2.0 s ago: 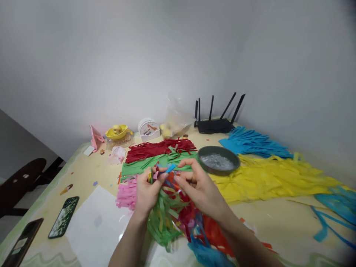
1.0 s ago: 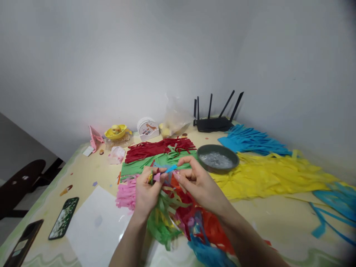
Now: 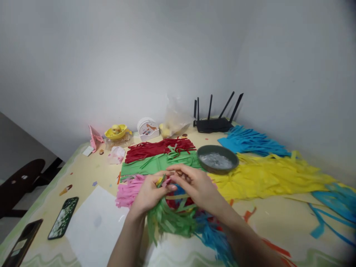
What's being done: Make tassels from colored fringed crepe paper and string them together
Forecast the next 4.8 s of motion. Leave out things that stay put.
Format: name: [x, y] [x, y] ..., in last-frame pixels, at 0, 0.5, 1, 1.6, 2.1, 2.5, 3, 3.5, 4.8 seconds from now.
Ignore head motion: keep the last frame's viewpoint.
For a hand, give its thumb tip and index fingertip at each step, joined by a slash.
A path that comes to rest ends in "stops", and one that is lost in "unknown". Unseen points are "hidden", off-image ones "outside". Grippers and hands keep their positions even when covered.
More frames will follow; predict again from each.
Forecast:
multicolored paper tassel bunch: [185, 217] [185, 215] [185, 217] [187, 215] [188, 210] [184, 215] [184, 214] [184, 215] [190, 210]
left hand: [178, 186]/[179, 186] [164, 172]/[164, 169] [164, 175]/[166, 170] [164, 180]/[173, 174] [170, 179]/[174, 175] [176, 185]/[176, 187] [162, 175]/[165, 170] [162, 176]/[166, 173] [166, 189]/[179, 173]
right hand: [174, 175]/[170, 174] [182, 170]/[173, 163] [173, 179]/[167, 164] [173, 174]/[170, 168] [206, 161]/[208, 161] [170, 177]/[169, 178] [173, 177]/[175, 170] [173, 176]/[175, 171] [195, 164]/[192, 161]

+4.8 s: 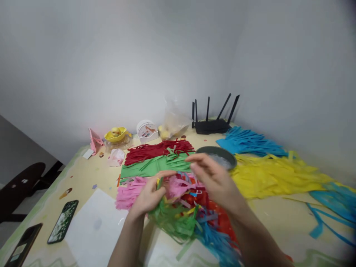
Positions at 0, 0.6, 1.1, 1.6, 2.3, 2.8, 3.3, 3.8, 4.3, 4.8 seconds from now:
left hand: [165, 191]/[178, 175] [167, 185]/[174, 178] [159, 173]/[165, 170] [160, 177]/[168, 170] [158, 180]/[168, 173] [163, 184]/[175, 177] [165, 182]/[173, 182] [170, 184]/[171, 181] [161, 175]/[162, 172] [167, 181]/[169, 179]
right hand: [192, 166]/[189, 162] [175, 171]/[175, 173] [175, 177]/[171, 154] [170, 178]/[167, 156] [168, 175]/[165, 163] [177, 165]/[178, 168] [245, 164]/[230, 161] [170, 174]/[169, 177] [168, 177]/[168, 161] [170, 175]/[173, 178]

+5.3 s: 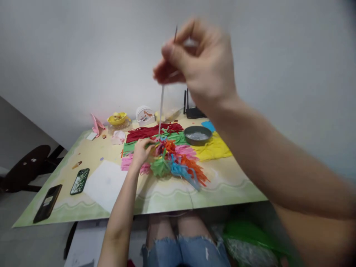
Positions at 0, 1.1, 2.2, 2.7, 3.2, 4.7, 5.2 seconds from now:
multicolored paper tassel bunch: [171, 160] [184, 237] [168, 245] hidden hidden [170, 201] [165, 201]
thin white ribbon: [161, 110] [234, 150] [220, 138] hidden hidden [167, 175] [169, 175]
left hand: [154, 144]/[156, 142] [124, 225]/[126, 232] [148, 214]/[135, 226] unknown
right hand: [161, 44]/[172, 50] [245, 102]/[242, 103] unknown

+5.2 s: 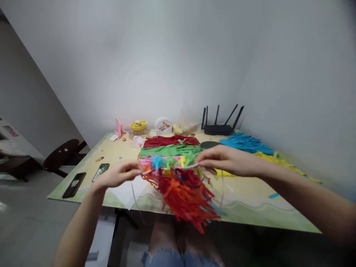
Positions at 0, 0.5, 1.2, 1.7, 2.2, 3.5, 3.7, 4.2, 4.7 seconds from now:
multicolored paper tassel bunch: [181, 187] [168, 193] [160, 185] [152, 183] [162, 191] [182, 238] [144, 208] [89, 144] [117, 163]
thin white ribbon: [186, 168] [160, 170] [164, 192] [151, 155] [151, 151] [181, 66] [213, 130] [104, 112] [158, 123]
left hand: [146, 169]/[143, 175] [160, 165]/[158, 169] [159, 183]/[159, 182] [146, 166]/[149, 164] [158, 168]/[156, 166] [190, 219]/[191, 219] [153, 191]/[154, 192] [93, 107]/[100, 114] unknown
right hand: [194, 164]/[195, 171] [160, 163]/[166, 167] [150, 165]/[154, 169] [158, 153]/[157, 156] [155, 142]/[155, 146] [195, 43]/[191, 45] [213, 87]/[213, 90] [138, 178]/[141, 183] [174, 116]/[174, 120]

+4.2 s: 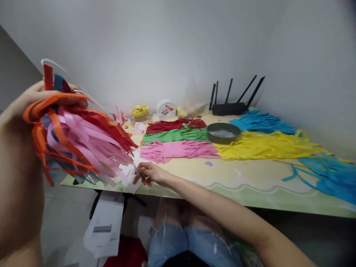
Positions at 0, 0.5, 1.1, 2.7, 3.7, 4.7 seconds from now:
multicolored paper tassel bunch: [78, 137] [111, 155] [144, 173] [168, 179] [168, 186] hidden
thin white ribbon: [92, 100] [154, 107] [163, 123] [151, 154] [163, 157] [161, 142]
right hand: [138, 168]/[140, 173] [173, 97]/[173, 102] [161, 113]/[156, 114] [163, 163]/[155, 162] [166, 157]/[162, 160] [171, 140]/[170, 139]

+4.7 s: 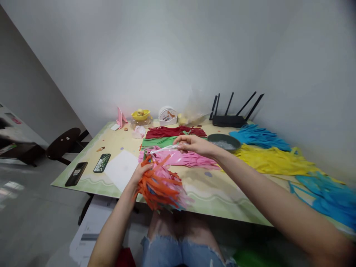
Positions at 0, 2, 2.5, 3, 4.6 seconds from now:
multicolored paper tassel bunch: hidden hidden [159, 188] [147, 176] hidden
thin white ribbon: [164, 149] [135, 153] [160, 164] [137, 158] [159, 163]
flat white plastic bag: [122, 170] [122, 170] [122, 170] [122, 170] [126, 189]
right hand: [176, 148]/[174, 146] [156, 170]/[157, 180] [154, 149]/[157, 153] [147, 180]/[146, 178] unknown

